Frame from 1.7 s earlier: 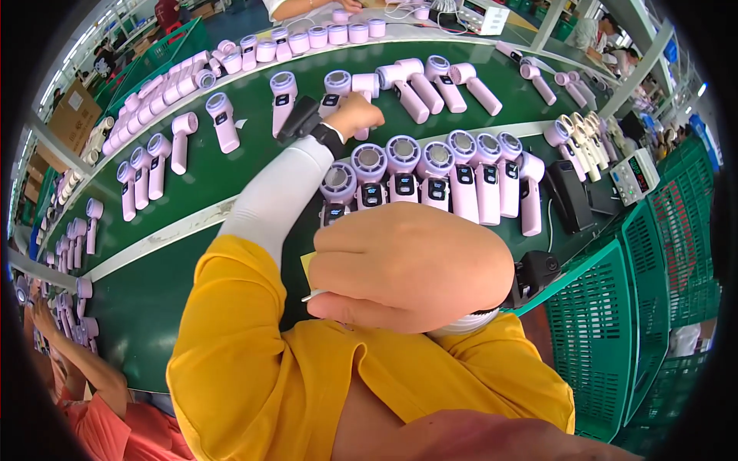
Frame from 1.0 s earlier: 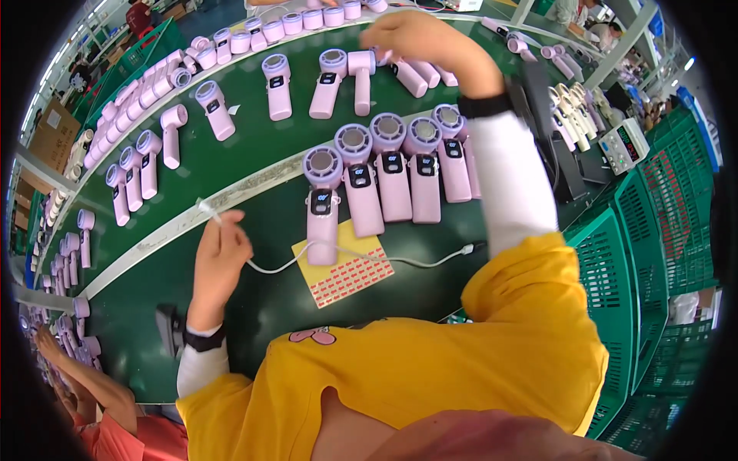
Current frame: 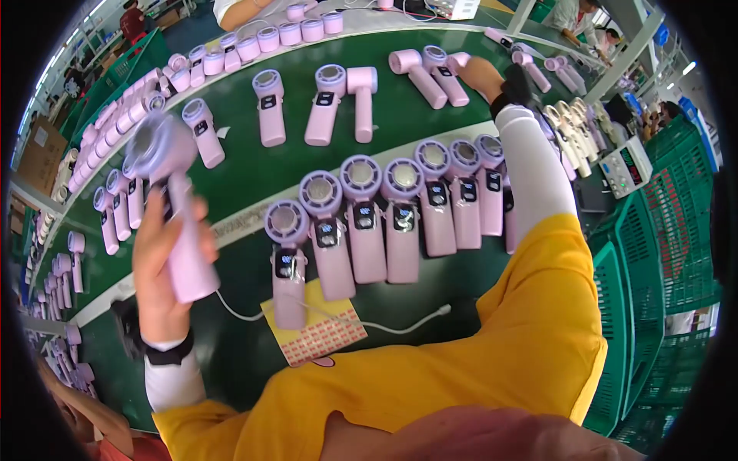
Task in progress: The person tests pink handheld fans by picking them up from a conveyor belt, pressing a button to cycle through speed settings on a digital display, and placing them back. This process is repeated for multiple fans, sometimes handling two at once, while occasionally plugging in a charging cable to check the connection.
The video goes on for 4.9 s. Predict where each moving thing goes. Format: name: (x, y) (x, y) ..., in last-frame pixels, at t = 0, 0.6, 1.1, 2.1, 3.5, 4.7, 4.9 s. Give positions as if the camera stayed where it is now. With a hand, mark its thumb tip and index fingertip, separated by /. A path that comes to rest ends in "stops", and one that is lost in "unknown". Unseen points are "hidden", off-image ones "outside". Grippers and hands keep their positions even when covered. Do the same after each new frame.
pink handheld fan: (175, 207) (110, 269) (164, 218) (172, 240) (168, 252) stops
pink handheld fan: (445, 77) (491, 33) (88, 358) (116, 415) (99, 433) (96, 437) (94, 438)
left hand: (171, 216)/(181, 179) (99, 286)/(110, 258) (137, 385)/(89, 320) (145, 402)/(81, 339) (149, 423)/(119, 409) (143, 416)/(89, 371) (140, 416)/(78, 361)
right hand: (457, 69)/(465, 69) (486, 49)/(483, 53) (113, 282)/(120, 298) (141, 384)/(110, 341) (118, 420)/(90, 363) (111, 422)/(85, 362) (111, 420)/(84, 357)

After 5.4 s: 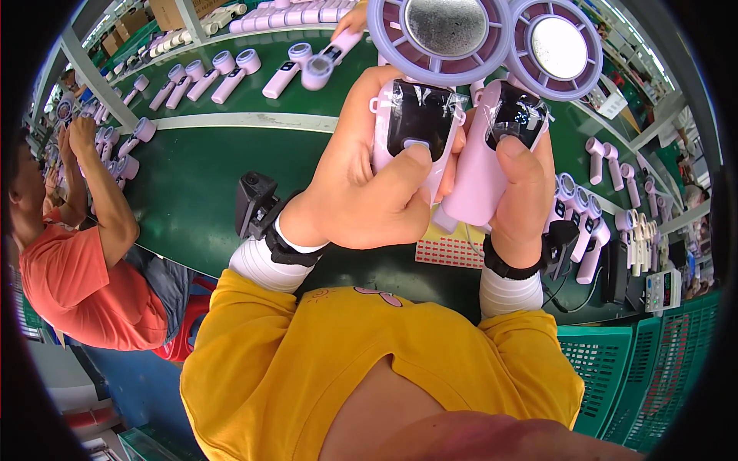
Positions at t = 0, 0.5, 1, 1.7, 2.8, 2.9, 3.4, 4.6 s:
pink handheld fan: (421, 118) (406, 121) (283, 235) (337, 271) (315, 190) (342, 179) (407, 145) (400, 142)
pink handheld fan: (511, 120) (509, 122) (542, 159) (565, 184) (517, 155) (515, 145) (518, 140) (503, 143)
left hand: (423, 172)/(427, 80) (416, 161)/(426, 84) (275, 226)/(301, 223) (334, 300)/(330, 232) (321, 236)/(295, 136) (347, 233)/(332, 115) (399, 195)/(406, 92) (404, 191)/(410, 93)
right hand: (507, 141)/(486, 99) (503, 147)/(478, 93) (573, 167)/(515, 126) (577, 201)/(538, 173) (522, 159)/(491, 129) (510, 163)/(495, 121) (511, 157)/(497, 108) (523, 153)/(474, 119)

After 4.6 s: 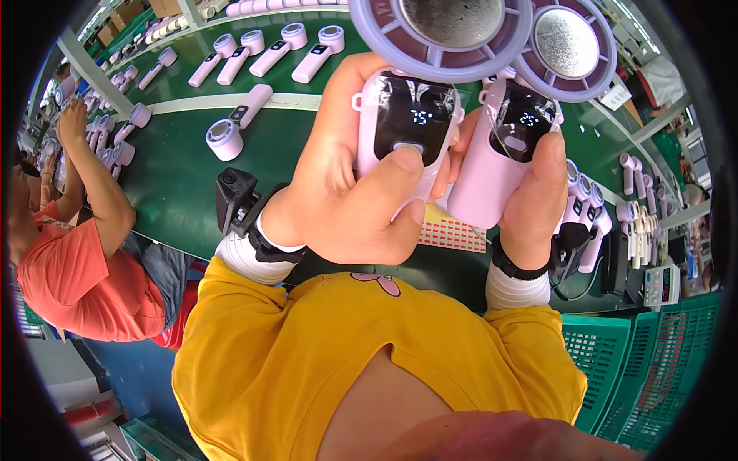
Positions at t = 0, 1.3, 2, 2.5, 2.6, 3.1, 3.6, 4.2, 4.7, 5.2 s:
pink handheld fan: (413, 115) (411, 116) (415, 123) (425, 127) (427, 127) (419, 121) (307, 164) (271, 175) stops
pink handheld fan: (519, 123) (510, 128) (513, 136) (516, 137) (516, 135) (520, 135) (368, 163) (299, 181) stops
left hand: (418, 167)/(424, 64) (400, 181)/(395, 53) (395, 190)/(404, 60) (423, 178)/(424, 68) (429, 171)/(429, 69) (421, 172)/(415, 66) (306, 170)/(300, 148) (251, 171)/(249, 173) (209, 183)/(215, 180) (198, 181)/(203, 177)
right hand: (541, 134)/(488, 97) (486, 152)/(475, 100) (495, 156)/(480, 104) (489, 161)/(481, 108) (489, 160)/(481, 108) (496, 159)/(484, 104) (361, 153)/(356, 168) (398, 132)/(406, 135) (579, 140)/(587, 143) (572, 136)/(582, 134)

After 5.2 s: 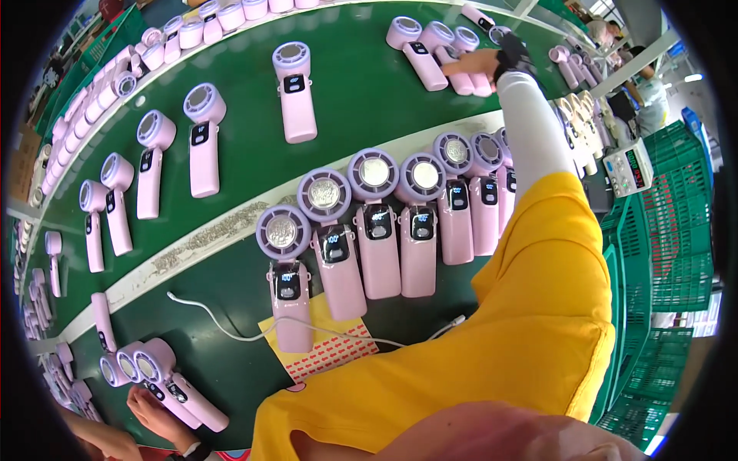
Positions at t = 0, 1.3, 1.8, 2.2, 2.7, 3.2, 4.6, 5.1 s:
pink handheld fan: (450, 59) (222, 238) (245, 255) (254, 261) (256, 271) (256, 271) (266, 271) (265, 268)
pink handheld fan: (473, 60) outside outside outside outside outside stops
left hand: (132, 392)/(132, 382) (185, 425)/(185, 388) (213, 421)/(196, 383) (226, 428)/(181, 389) (231, 434)/(183, 392) (241, 433)/(183, 390) (236, 431)/(195, 392) (238, 432)/(206, 399)
right hand: (445, 72)/(459, 57) (245, 361)/(232, 340) (240, 404)/(229, 353) (242, 421)/(225, 370) (258, 412)/(228, 365) (256, 409)/(222, 369) stops

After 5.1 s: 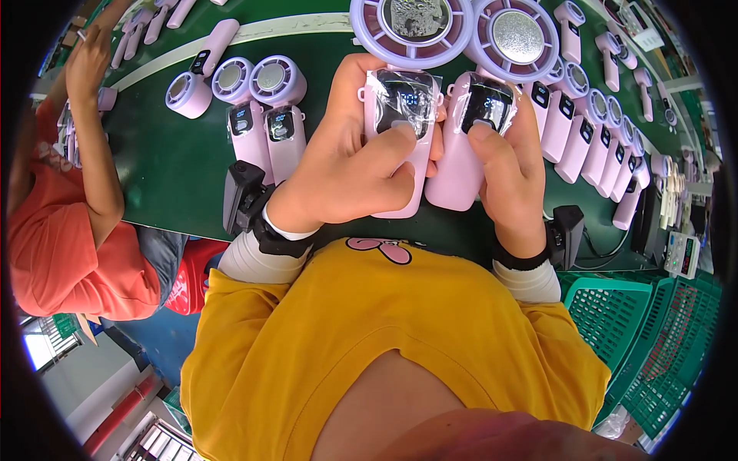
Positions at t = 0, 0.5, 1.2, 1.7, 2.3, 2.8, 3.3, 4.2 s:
pink handheld fan: (402, 107) (402, 105) (401, 103) (401, 105) (402, 106) (385, 104) (214, 173) (215, 147)
pink handheld fan: (484, 109) (483, 107) (478, 104) (481, 106) (482, 105) (473, 110) (359, 116) (334, 125)
left hand: (410, 159)/(419, 92) (403, 166)/(419, 137) (402, 161)/(419, 109) (408, 164)/(407, 76) (402, 162)/(407, 78) (387, 153)/(396, 71) (222, 174)/(219, 155) (184, 144)/(191, 145)
right hand: (479, 128)/(481, 78) (480, 126)/(480, 78) (477, 123)/(474, 79) (475, 129)/(475, 81) (476, 130)/(474, 81) (471, 129)/(455, 81) (354, 112)/(362, 112) (515, 96)/(520, 97)

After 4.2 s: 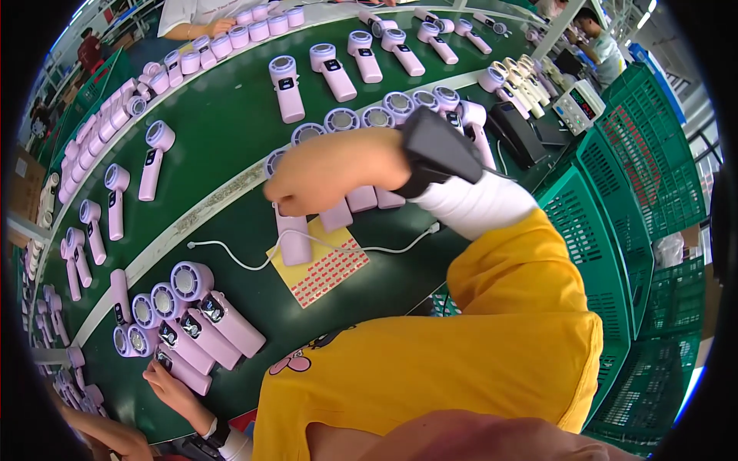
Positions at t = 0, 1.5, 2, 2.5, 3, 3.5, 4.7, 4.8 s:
pink handheld fan: (364, 56) (389, 53) (403, 14) (145, 291) (181, 321) (201, 311) (210, 306) (210, 307)
pink handheld fan: (402, 53) (409, 50) outside (131, 324) (203, 309) (198, 340) (218, 303) (219, 304)
left hand: (150, 365)/(155, 362) (153, 394)/(156, 389) (117, 412)/(116, 399) (172, 325)/(156, 307) (204, 350)/(179, 317) (230, 340)/(195, 301) (238, 332)/(206, 304) (238, 332)/(206, 304)
right hand: (287, 209)/(298, 198) (381, 68)/(397, 57) (403, 34)/(407, 33) (197, 314)/(180, 291) (240, 311)/(220, 264) (239, 312)/(219, 289) (253, 279)/(232, 262) (253, 279)/(232, 262)

